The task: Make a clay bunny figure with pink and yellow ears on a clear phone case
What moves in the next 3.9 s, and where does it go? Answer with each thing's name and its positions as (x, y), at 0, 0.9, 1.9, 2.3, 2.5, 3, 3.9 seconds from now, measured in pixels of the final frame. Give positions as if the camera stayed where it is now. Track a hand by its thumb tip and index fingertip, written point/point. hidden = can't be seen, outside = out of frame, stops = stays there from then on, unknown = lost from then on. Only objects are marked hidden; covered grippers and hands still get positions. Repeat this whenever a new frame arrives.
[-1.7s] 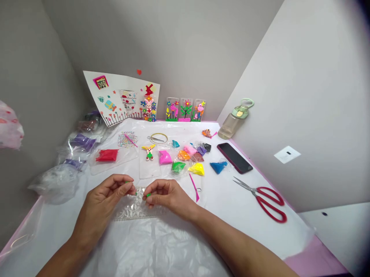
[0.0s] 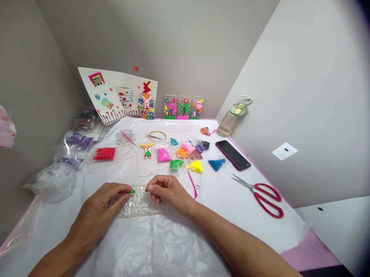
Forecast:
green clay lump: hidden hidden (138, 209) (144, 193) (142, 195) (146, 192) (157, 191)
left hand: (129, 195)/(131, 191) (132, 194)/(130, 193) (132, 195)/(130, 196) (127, 187)/(129, 182) (126, 186)/(123, 188) (128, 187)/(127, 190) (137, 195)/(139, 193)
right hand: (146, 187)/(148, 193) (146, 189)/(146, 189) (136, 214)/(140, 207) (144, 193)/(141, 194) (143, 195)/(140, 195) (142, 197)/(143, 194) (139, 198)/(147, 199)

